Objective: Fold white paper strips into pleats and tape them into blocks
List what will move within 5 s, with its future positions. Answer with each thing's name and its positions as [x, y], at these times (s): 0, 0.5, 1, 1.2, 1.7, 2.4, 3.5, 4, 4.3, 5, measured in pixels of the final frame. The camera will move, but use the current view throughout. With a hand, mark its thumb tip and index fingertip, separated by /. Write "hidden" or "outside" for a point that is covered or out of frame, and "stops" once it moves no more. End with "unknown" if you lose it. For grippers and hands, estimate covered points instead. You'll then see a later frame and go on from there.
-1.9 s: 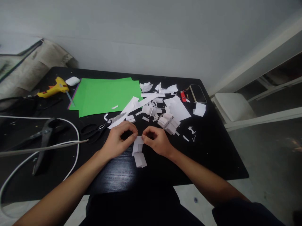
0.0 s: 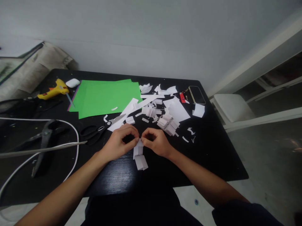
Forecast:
pleated white paper strip: [139, 154] [139, 149] [137, 152] [136, 150] [137, 147] [139, 146] [140, 142] [140, 145] [141, 146] [141, 139]
left hand: [139, 138]/[138, 140] [134, 132]/[134, 133] [138, 135]/[137, 137] [137, 134]/[136, 135] [135, 131]/[135, 133] [135, 133]/[138, 131] stops
right hand: [141, 140]/[142, 140] [144, 134]/[144, 135] [142, 137]/[143, 137] [143, 136]/[144, 137] [143, 136]/[143, 132] [141, 133]/[142, 133] [141, 134]/[141, 131] [142, 133]/[141, 133] [142, 133]/[143, 133] [142, 133]/[142, 124]

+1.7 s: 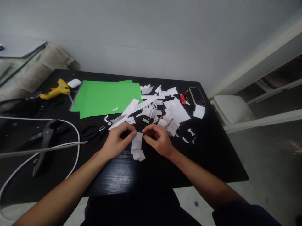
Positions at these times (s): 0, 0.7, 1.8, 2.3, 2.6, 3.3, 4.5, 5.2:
pleated white paper strip: [137, 147] [140, 146] [141, 142] [141, 145] [141, 146] [142, 139] [138, 144] [142, 132]
right hand: [144, 136]/[144, 132] [142, 133]/[142, 133] [142, 134]/[142, 132] [143, 133]/[142, 133] [143, 133]/[144, 134] [143, 134]/[143, 125] [139, 137]/[143, 133] [145, 130]/[149, 121]

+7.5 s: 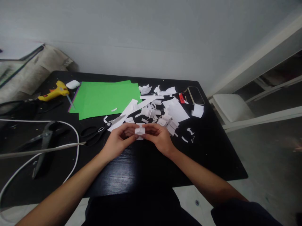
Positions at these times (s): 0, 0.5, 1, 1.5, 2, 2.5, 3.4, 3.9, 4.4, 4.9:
pleated white paper strip: [140, 131] [140, 131] [141, 131] [142, 130] [141, 133] [139, 136] [140, 139] [141, 138] [142, 138] [142, 140]
left hand: [139, 136]/[140, 128] [139, 133]/[139, 127] [140, 137]/[137, 123] [138, 134]/[135, 127] [138, 134]/[137, 128] [139, 133]/[134, 128] [140, 133]/[135, 135] [138, 131]/[136, 135] [140, 134]/[137, 138] [141, 136]/[136, 140]
right hand: [140, 136]/[142, 127] [140, 136]/[141, 125] [143, 130]/[143, 125] [143, 132]/[147, 122] [142, 133]/[144, 129] [140, 135]/[145, 128] [139, 136]/[141, 133] [140, 134]/[140, 131] stops

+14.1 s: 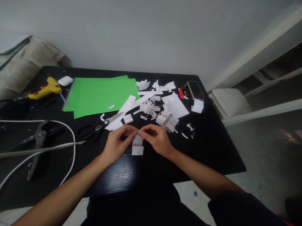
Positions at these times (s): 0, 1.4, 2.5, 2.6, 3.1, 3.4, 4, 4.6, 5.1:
left hand: [137, 133]/[138, 132] [135, 131]/[134, 133] [137, 132]/[136, 134] [137, 133]/[136, 134] [138, 135]/[137, 136] [138, 134]/[137, 137] [137, 132]/[137, 135] [137, 135]/[137, 137] [135, 135]/[135, 138]

